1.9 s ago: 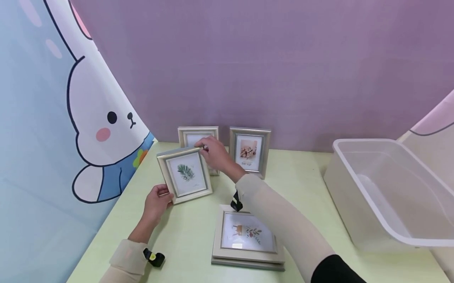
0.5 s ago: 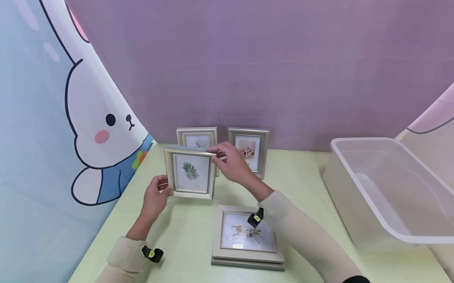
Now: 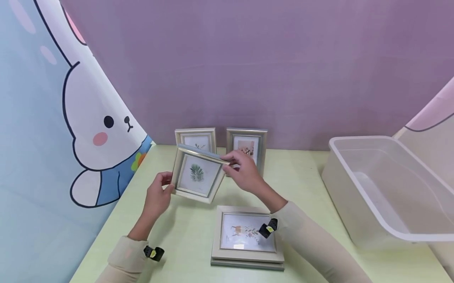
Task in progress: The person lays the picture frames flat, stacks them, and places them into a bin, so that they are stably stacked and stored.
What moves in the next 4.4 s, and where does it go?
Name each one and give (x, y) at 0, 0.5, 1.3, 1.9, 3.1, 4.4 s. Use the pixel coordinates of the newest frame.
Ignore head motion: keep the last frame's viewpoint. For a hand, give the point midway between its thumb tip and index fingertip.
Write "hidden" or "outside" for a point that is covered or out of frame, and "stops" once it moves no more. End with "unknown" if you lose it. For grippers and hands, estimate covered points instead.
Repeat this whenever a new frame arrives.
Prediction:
cream picture frame with green leaf print: (198, 174) (209, 172) (218, 174) (227, 179) (242, 183) (245, 181)
left hand: (170, 179) (181, 174) (189, 167) (203, 163) (218, 162) (225, 161)
right hand: (221, 163) (237, 168) (251, 181) (259, 194) (269, 204) (275, 173)

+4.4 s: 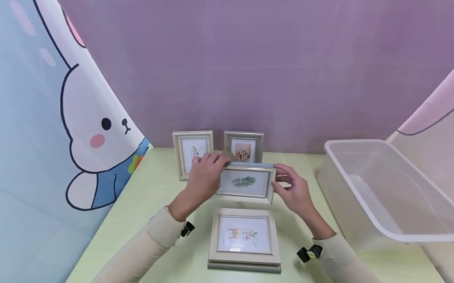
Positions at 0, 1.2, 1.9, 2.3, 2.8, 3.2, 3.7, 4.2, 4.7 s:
cream picture frame with green leaf print: (242, 183) (244, 187) (244, 186) (244, 185) (245, 184) (245, 187) (244, 195) (243, 208) (242, 215)
left hand: (223, 163) (214, 161) (214, 160) (215, 162) (214, 164) (214, 166) (216, 170) (215, 181) (215, 188)
right hand: (272, 175) (277, 177) (277, 178) (277, 178) (277, 178) (277, 178) (276, 180) (271, 190) (269, 197)

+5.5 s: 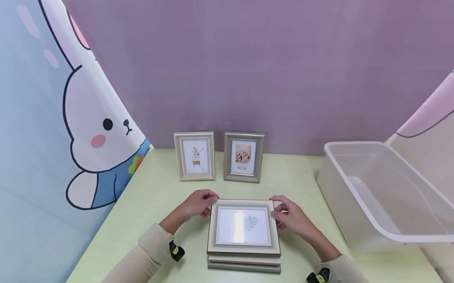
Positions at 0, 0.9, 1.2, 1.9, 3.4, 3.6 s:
left hand: (216, 200) (218, 205) (218, 204) (219, 195) (225, 158) (223, 159)
right hand: (269, 208) (268, 212) (268, 212) (268, 206) (266, 142) (263, 141)

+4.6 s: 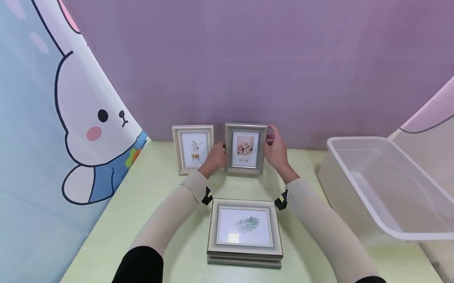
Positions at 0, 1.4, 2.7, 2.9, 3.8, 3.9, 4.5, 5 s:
silver picture frame with pink flower print: (245, 149) (251, 150) (244, 161) (244, 164) (246, 168) stops
left hand: (223, 150) (229, 141) (231, 145) (234, 146) (238, 150) (237, 150) (226, 149) (216, 150)
right hand: (266, 133) (278, 147) (271, 162) (272, 158) (272, 161) stops

